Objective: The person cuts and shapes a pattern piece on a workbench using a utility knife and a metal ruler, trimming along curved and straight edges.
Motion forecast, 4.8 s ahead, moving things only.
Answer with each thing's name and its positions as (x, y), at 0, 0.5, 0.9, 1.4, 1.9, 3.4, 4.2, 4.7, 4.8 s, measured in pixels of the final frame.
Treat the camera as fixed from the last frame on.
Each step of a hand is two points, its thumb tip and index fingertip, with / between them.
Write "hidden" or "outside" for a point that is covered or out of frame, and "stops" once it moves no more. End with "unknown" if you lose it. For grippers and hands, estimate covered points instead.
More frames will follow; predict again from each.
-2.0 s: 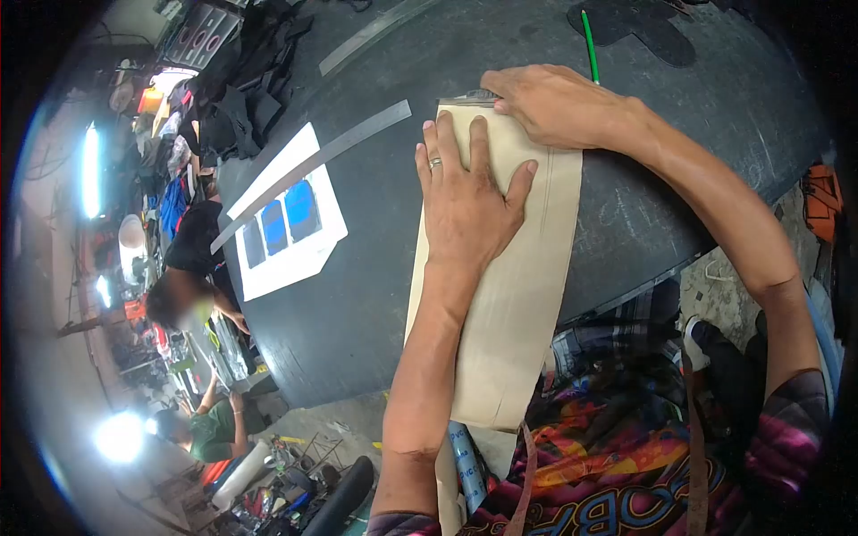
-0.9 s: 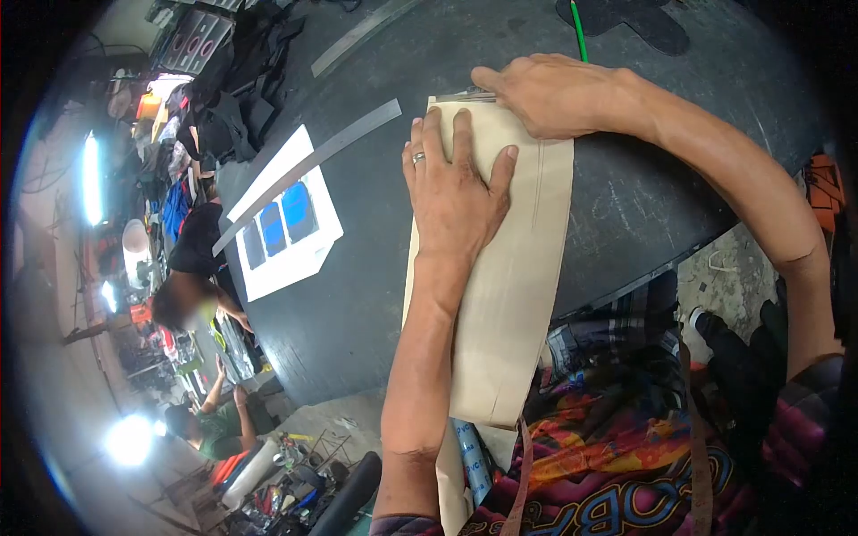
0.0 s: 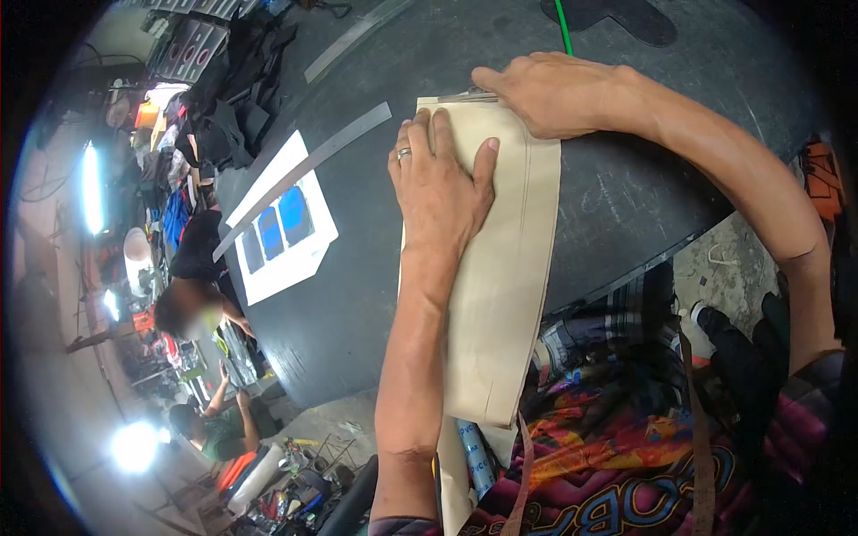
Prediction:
tan cardboard pattern sheet: (487, 263) (487, 262) (488, 261) (488, 261) (487, 260) (484, 258) (530, 263) (531, 256) (532, 255)
utility knife: (487, 96) (497, 96) (506, 96) (518, 97) (530, 99) (541, 110) (544, 101) (551, 109) (551, 110)
left hand: (491, 145)/(437, 114) (493, 149)/(455, 114) (491, 152)/(466, 115) (492, 151)/(469, 116) (491, 151)/(476, 116) (471, 189)/(442, 155) (532, 156)/(516, 126) (527, 153)/(513, 122) (526, 153)/(514, 123)
right hand: (527, 104)/(496, 85) (529, 106)/(508, 88) (528, 103)/(518, 88) (537, 110)/(527, 92) (555, 110)/(542, 95) (565, 131)/(558, 111) (563, 131)/(561, 100) (568, 141)/(563, 108) (572, 143)/(565, 110)

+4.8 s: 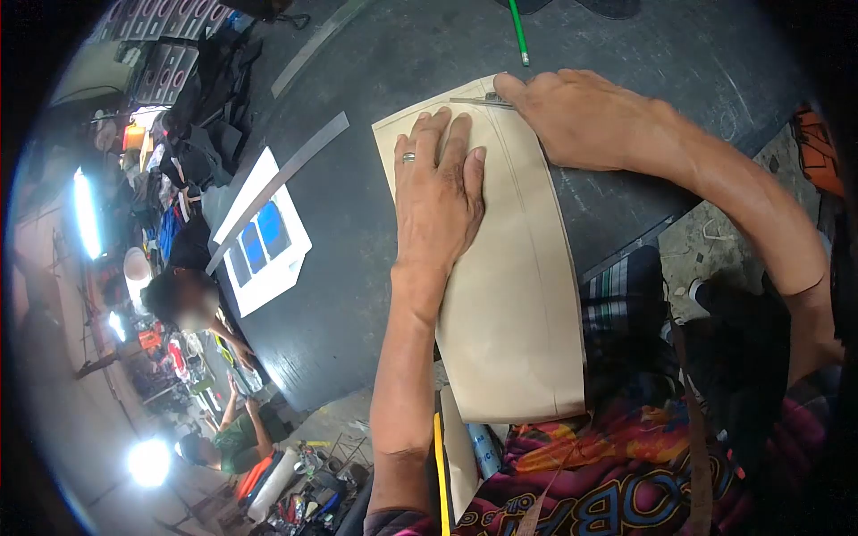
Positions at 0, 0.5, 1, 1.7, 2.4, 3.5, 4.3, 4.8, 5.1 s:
tan cardboard pattern sheet: (493, 253) (492, 253) (495, 254) (498, 257) (492, 264) (449, 206) (479, 193) stops
utility knife: (503, 100) (513, 108) (514, 118) (519, 131) (526, 137) (488, 53) (457, 59) stops
left hand: (478, 150)/(465, 120) (478, 151)/(466, 119) (479, 152)/(474, 122) (483, 156)/(479, 126) (444, 116)/(412, 79) (422, 166)/(398, 128) (448, 105)/(411, 83) stops
right hand: (527, 133)/(518, 99) (540, 136)/(527, 103) (550, 151)/(538, 128) (554, 166)/(540, 140) (557, 169)/(553, 151) (493, 72)/(502, 64) (483, 66)/(456, 43) (488, 68)/(453, 43) (485, 78)/(458, 55)

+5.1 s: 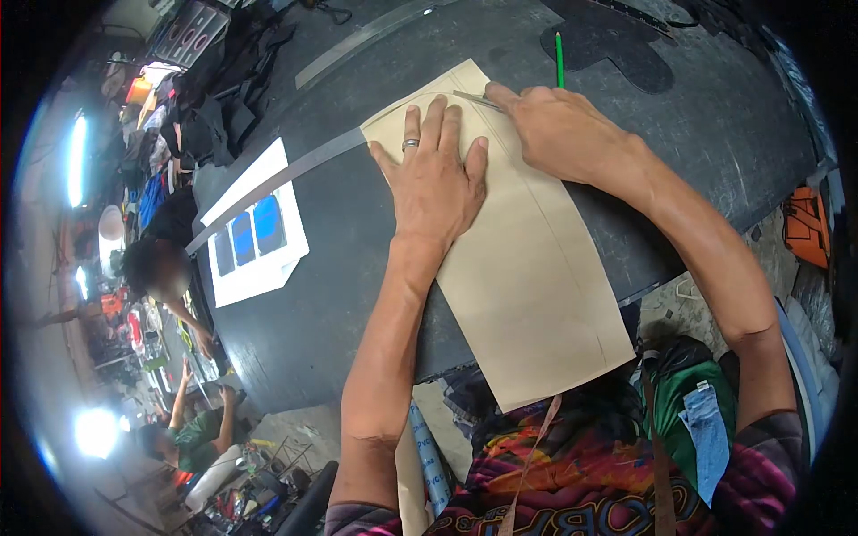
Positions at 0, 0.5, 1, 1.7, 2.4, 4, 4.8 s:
tan cardboard pattern sheet: (493, 233) (492, 235) (494, 236) (494, 239) (495, 243) (442, 205) (447, 192)
utility knife: (497, 106) (497, 111) (499, 119) (499, 129) (506, 136) (573, 228) (566, 220)
long metal ruler: (279, 180) (279, 180) (279, 180) (279, 180) (273, 184) (441, 162) (494, 230)
left hand: (479, 143)/(447, 109) (479, 145)/(454, 112) (480, 144)/(458, 112) (474, 143)/(457, 113) (338, 151)/(339, 113) (306, 20)/(298, 37) (467, 214)/(400, 122)
right hand: (523, 125)/(501, 96) (526, 135)/(504, 103) (526, 144)/(512, 109) (528, 164)/(514, 131) (536, 164)/(523, 138) (562, 264)/(583, 233) (574, 249)/(565, 185)

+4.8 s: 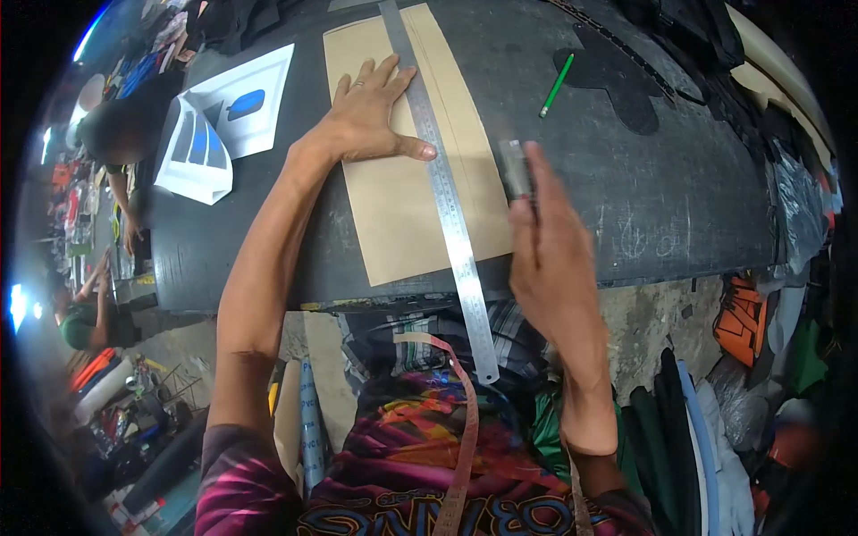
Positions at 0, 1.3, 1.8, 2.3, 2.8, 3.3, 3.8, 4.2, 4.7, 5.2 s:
utility knife: (519, 178) (476, 164) (474, 165) (475, 170) (474, 175) (470, 169) (471, 171) (471, 171) (470, 171) (479, 169)
long metal ruler: (445, 190) (453, 187) hidden hidden hidden (453, 174) (452, 165) stops
right hand: (518, 204)/(528, 151) (481, 178)/(483, 147) (482, 182)/(484, 151) (482, 189)/(484, 155) (483, 198)/(485, 160) (482, 218)/(487, 154) (483, 218)/(483, 161) (481, 219)/(485, 159) (478, 216)/(483, 160) (491, 205)/(493, 150)

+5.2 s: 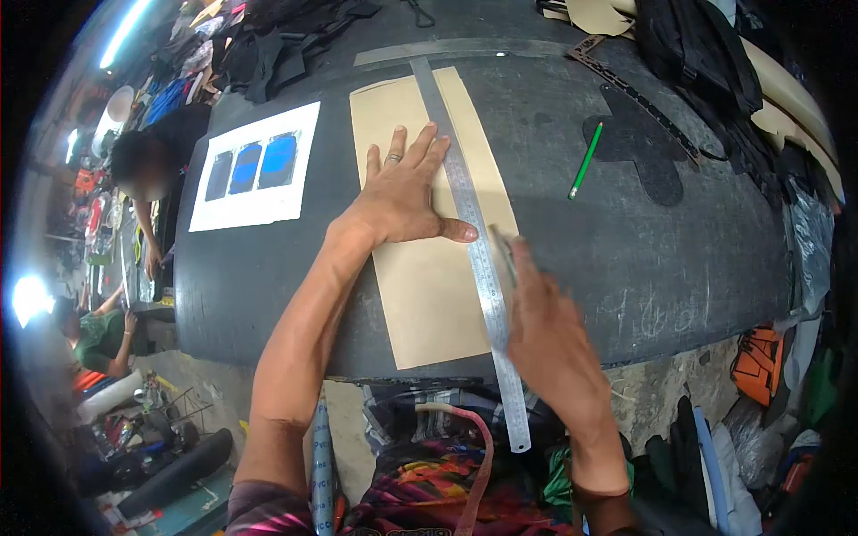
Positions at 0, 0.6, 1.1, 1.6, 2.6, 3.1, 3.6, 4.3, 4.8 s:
utility knife: (508, 263) (459, 115) (453, 114) (453, 113) (490, 223) (497, 251) (503, 273) (468, 132) (458, 131)
right hand: (518, 301)/(522, 243) (470, 137)/(471, 121) (458, 137)/(468, 113) (461, 124)/(465, 110) (501, 250)/(504, 214) (509, 307)/(513, 243) (512, 302)/(515, 261) (477, 159)/(477, 131) (470, 151)/(473, 134)

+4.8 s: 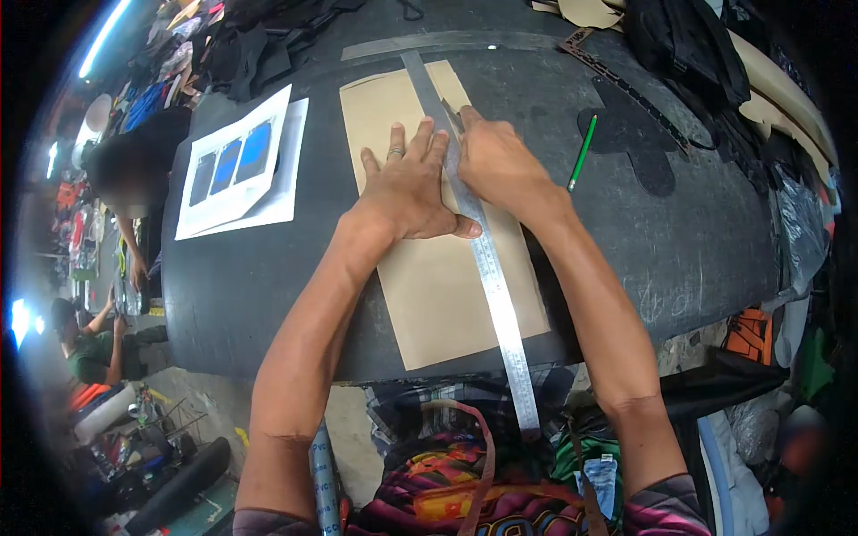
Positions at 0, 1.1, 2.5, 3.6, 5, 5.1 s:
tan cardboard pattern sheet: (440, 210) (439, 224) hidden (455, 234) stops
utility knife: (457, 125) (507, 247) (514, 237) (540, 253) (514, 238) (512, 240)
long metal ruler: (481, 243) (488, 260) hidden (489, 312) (495, 315) (496, 315)
right hand: (470, 144)/(471, 127) (520, 274)/(518, 239) (546, 279)/(534, 255) (549, 263)/(540, 260) (534, 280)/(521, 258) (525, 281)/(512, 245)

